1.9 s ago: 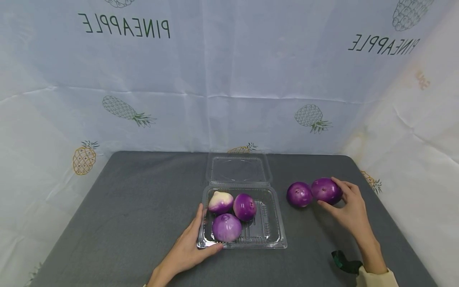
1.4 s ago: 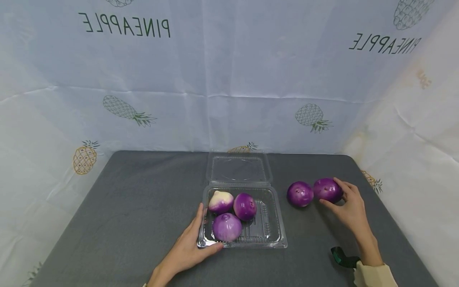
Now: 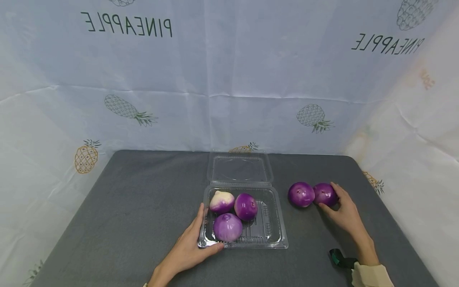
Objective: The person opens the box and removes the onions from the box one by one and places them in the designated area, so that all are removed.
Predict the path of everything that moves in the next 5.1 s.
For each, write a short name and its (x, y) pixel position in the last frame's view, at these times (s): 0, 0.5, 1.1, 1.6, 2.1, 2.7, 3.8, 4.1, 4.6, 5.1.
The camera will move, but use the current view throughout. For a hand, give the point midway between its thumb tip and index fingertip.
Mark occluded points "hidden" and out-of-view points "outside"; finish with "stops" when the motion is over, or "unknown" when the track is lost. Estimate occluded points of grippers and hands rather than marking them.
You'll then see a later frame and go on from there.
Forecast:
right hand: (329, 197) (330, 199) (327, 191) (310, 192) (294, 192) (266, 200) (247, 205) stops

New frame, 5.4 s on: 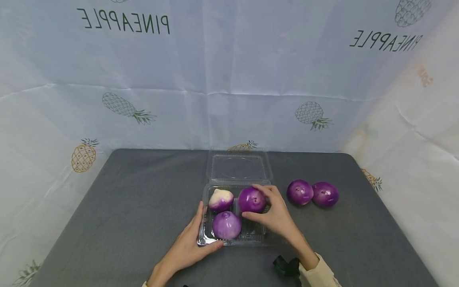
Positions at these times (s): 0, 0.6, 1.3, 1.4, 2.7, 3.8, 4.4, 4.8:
dark purple onion: (252, 201) (260, 199) (273, 193) (275, 193) (303, 191) (349, 193) (356, 192) (356, 194)
right hand: (248, 202) (256, 200) (270, 194) (271, 193) (302, 191) (351, 192) (358, 192) (360, 195)

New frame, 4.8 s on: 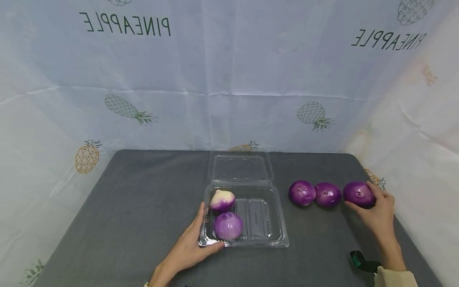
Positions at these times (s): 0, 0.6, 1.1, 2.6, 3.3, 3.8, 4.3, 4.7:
right hand: (363, 196) (357, 198) (357, 199) (359, 199) (340, 188) (314, 191) (281, 199) (265, 204)

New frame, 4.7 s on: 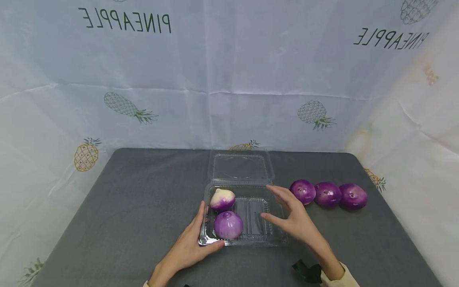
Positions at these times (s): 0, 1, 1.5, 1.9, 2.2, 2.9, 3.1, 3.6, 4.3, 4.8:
light purple onion: (229, 226) (229, 226) (228, 225) (229, 225) (233, 225) (247, 222) (252, 220) (270, 213) (290, 211) (297, 211)
right hand: (265, 203) (233, 219) (230, 224) (227, 226) (231, 226) (247, 222) (252, 220) (271, 214) (292, 213) (299, 213)

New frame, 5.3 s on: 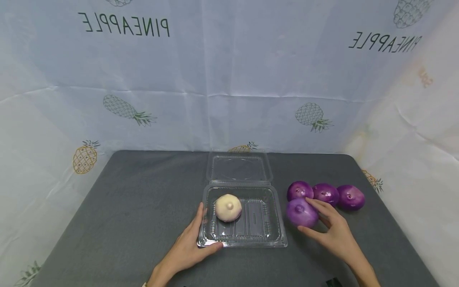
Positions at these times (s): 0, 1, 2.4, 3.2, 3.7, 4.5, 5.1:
light purple onion: (303, 214) (308, 217) (309, 221) stops
right hand: (303, 216) (307, 220) (311, 224) (312, 220) (307, 216) (270, 207) (240, 209)

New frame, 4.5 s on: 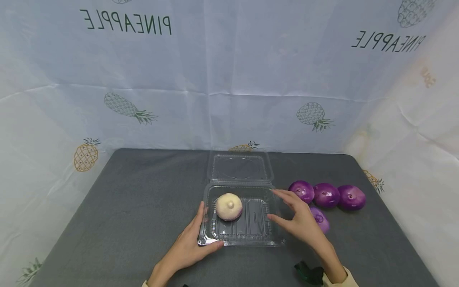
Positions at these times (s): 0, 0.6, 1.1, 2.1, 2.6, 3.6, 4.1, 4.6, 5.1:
white and purple onion: (229, 207) (229, 207) (229, 207) (229, 207) (232, 207) (264, 202) (295, 201) (325, 206) (347, 215)
right hand: (270, 206) (241, 208) (232, 210) (228, 210) (231, 210) (263, 205) (296, 204) (328, 207) (353, 216)

